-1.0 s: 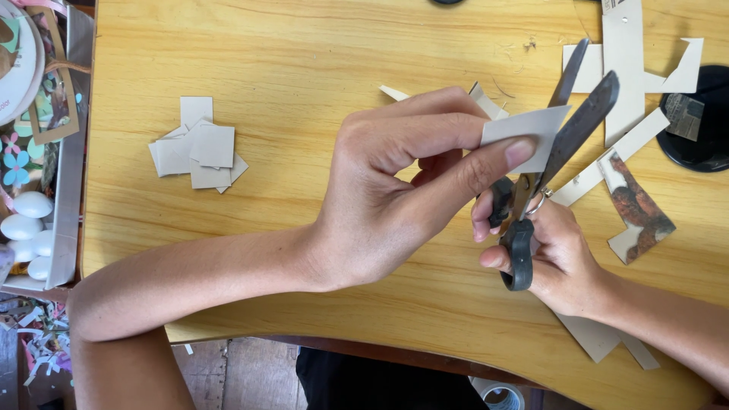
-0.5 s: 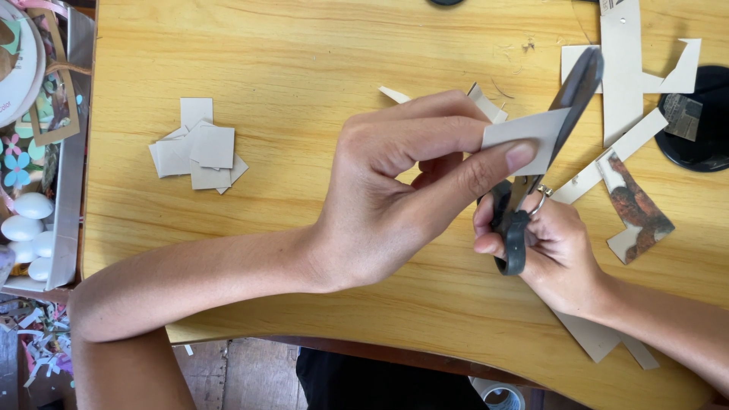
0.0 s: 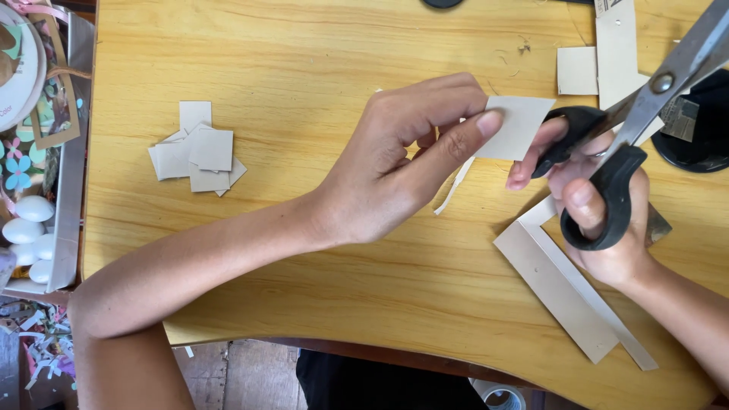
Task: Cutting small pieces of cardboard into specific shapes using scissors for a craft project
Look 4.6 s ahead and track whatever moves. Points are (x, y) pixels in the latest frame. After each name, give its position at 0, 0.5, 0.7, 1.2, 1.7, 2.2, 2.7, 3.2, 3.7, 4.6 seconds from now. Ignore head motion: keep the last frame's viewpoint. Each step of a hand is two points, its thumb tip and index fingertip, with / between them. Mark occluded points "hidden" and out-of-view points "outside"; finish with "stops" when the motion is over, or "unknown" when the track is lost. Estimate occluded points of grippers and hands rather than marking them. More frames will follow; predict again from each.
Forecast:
black-handled scissors: (652, 97) (654, 80) (653, 85) (598, 108) (623, 89) (514, 109) (658, 89) (634, 135) (654, 103) hidden
small cardboard square: (515, 126) (426, 154) (430, 157) (432, 161) (426, 126) (445, 128) (516, 137) (502, 149) (496, 164) (240, 183)
cardboard scrap with thin strips: (465, 169) (465, 169) (465, 169) (465, 169) (465, 169) (465, 169) (549, 84) (523, 114) (507, 118) (473, 100)
left hand: (496, 116)/(461, 168) (449, 141)/(420, 158) (422, 112)/(422, 123) (422, 185)/(452, 153) (435, 128)/(445, 107) (449, 129)/(473, 110) (490, 147)/(491, 116) (493, 159)/(483, 123) (482, 174)/(482, 136) (267, 176)/(260, 140)
right hand: (574, 188)/(563, 209) (552, 157)/(542, 131) (553, 157)/(542, 134) (545, 131)/(557, 116) (561, 114)/(572, 102) (485, 143)/(530, 107) (530, 130)/(559, 124) (512, 157)/(542, 156) (526, 139)/(557, 136) outside

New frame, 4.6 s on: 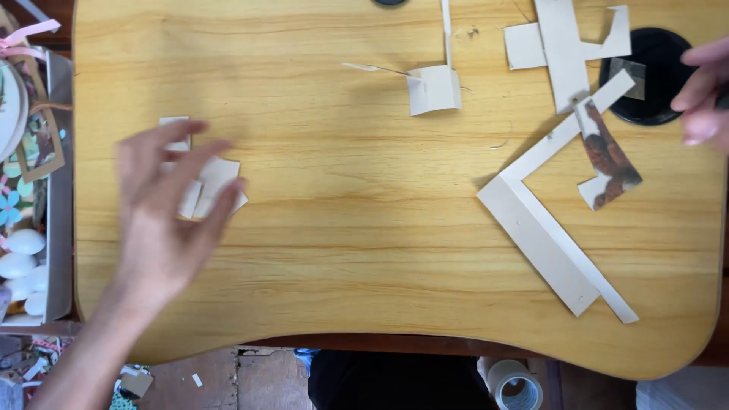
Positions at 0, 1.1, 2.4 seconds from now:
black-handled scissors: hidden outside (524, 104)
wide cardboard strip with punched holes: (563, 51) outside (433, 178)
left hand: (242, 177)/(230, 143) outside (432, 164)/(441, 152)
right hand: (713, 112)/(686, 70) outside (466, 198)/(473, 181)

